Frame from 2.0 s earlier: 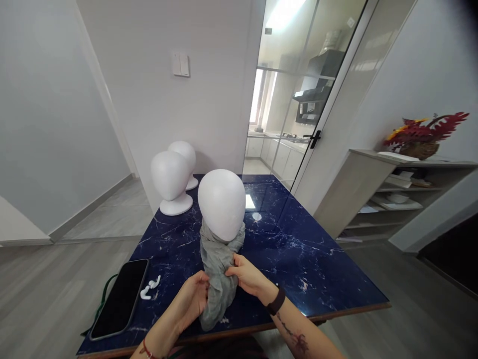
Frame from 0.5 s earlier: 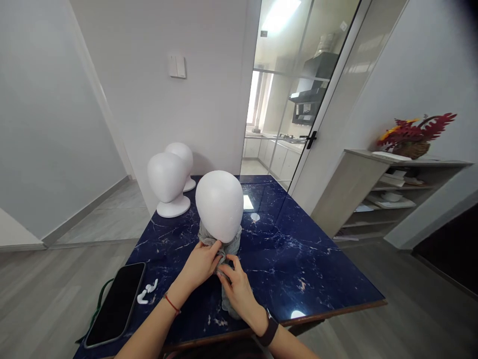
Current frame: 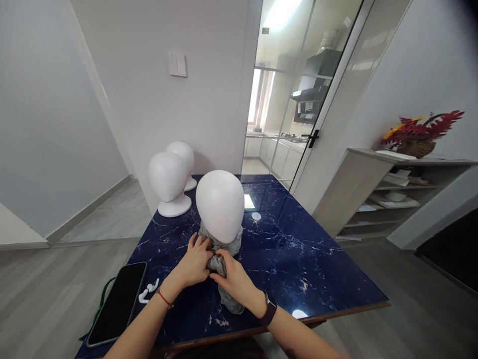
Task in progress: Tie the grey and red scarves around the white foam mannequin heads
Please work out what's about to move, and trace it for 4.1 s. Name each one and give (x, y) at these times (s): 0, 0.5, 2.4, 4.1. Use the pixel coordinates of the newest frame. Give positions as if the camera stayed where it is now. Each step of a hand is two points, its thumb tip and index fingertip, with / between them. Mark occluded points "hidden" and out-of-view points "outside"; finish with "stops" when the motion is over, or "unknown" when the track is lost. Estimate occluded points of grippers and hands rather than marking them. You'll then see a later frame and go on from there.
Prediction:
grey scarf: (222, 259) (217, 263) (217, 273) (221, 277)
left hand: (206, 267)/(214, 261) (204, 256)/(200, 252) unknown
right hand: (214, 273)/(214, 255) (203, 253)/(202, 246) (223, 302)/(220, 284) (242, 233)/(238, 231)

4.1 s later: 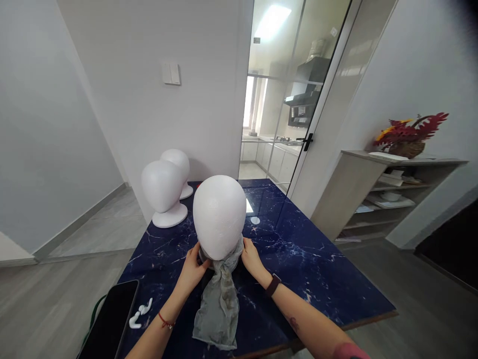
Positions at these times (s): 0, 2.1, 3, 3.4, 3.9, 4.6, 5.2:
grey scarf: (220, 291) (267, 195) stops
white foam mannequin head: (220, 216) (268, 167) stops
left hand: (208, 259)/(206, 243) (238, 247)/(239, 238) (224, 242)/(225, 246) (223, 241)/(222, 248) stops

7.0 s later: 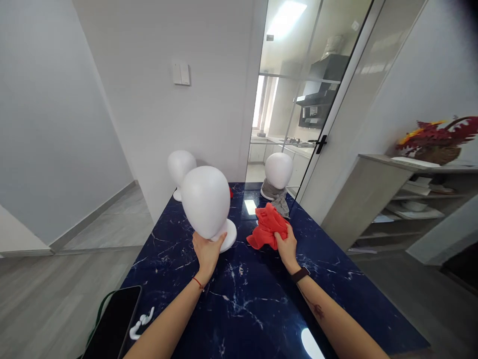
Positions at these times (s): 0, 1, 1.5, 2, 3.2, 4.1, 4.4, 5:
white foam mannequin head: (207, 205) (217, 214) stops
coral red scarf: (267, 226) hidden hidden (299, 267) (262, 297) (267, 299) (258, 312) (264, 299)
left hand: (224, 233)/(203, 225) (227, 240)/(204, 230) (273, 282)/(261, 250) (227, 261)/(233, 261) (197, 304)/(208, 274) (232, 327)/(238, 319) (238, 317)/(235, 325) (226, 316)/(220, 321)

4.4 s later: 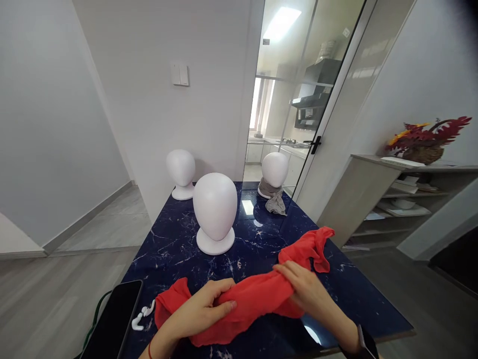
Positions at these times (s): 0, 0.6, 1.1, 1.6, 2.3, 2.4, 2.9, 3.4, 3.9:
coral red scarf: (255, 296) (261, 280) (248, 249) (235, 183) (244, 208) (245, 220) (242, 248) (246, 254) (244, 261)
left hand: (237, 302)/(234, 310) (226, 299)/(220, 305) (184, 258)/(188, 252) (156, 195)/(155, 201) (191, 219)/(189, 218) (196, 230)/(193, 224) (201, 241)/(204, 236) (216, 247)/(210, 234) (207, 248)/(206, 235)
right hand: (287, 286)/(276, 265) (287, 268)/(273, 273) (317, 255)/(287, 244) (300, 172)/(296, 174) (250, 203)/(252, 205) (251, 218)/(252, 220) (241, 252)/(238, 245) (229, 265)/(221, 255) (223, 271)/(219, 260)

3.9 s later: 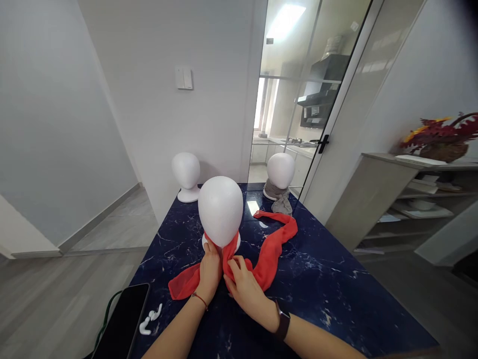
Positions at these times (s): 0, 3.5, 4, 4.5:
coral red scarf: (250, 265) (197, 232) (203, 245) (206, 245)
left hand: (212, 252)/(211, 238) (215, 249)/(219, 252) (215, 245)/(210, 237) (216, 246)/(212, 237)

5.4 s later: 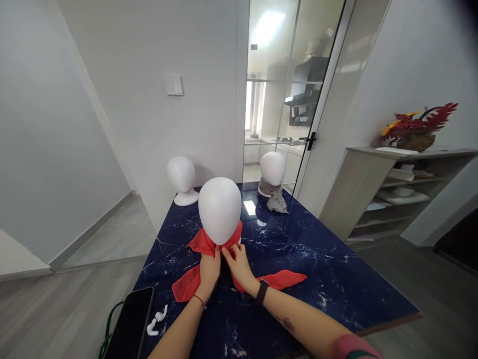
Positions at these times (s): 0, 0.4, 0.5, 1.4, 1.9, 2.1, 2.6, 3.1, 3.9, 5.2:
coral red scarf: (223, 249) (224, 250) (224, 250) (224, 252) (224, 251) (225, 251) (227, 262) (225, 266) (225, 267) (227, 260)
left hand: (218, 244)/(215, 236) (217, 260)/(215, 242) (208, 257)/(209, 243) (206, 259)/(209, 255) (214, 255)/(214, 260) (220, 255)/(219, 260) (220, 262)/(222, 260) (219, 268)/(230, 271) (226, 280)/(220, 272) (222, 260)/(218, 260)
right hand: (226, 248)/(226, 252) (231, 247)/(235, 249) (232, 247)/(236, 243) (231, 246)/(239, 234) (229, 246)/(236, 235) (227, 250)/(234, 235) (230, 285)/(233, 254) (232, 298)/(226, 280) (236, 272)/(241, 283) (231, 255)/(229, 255)

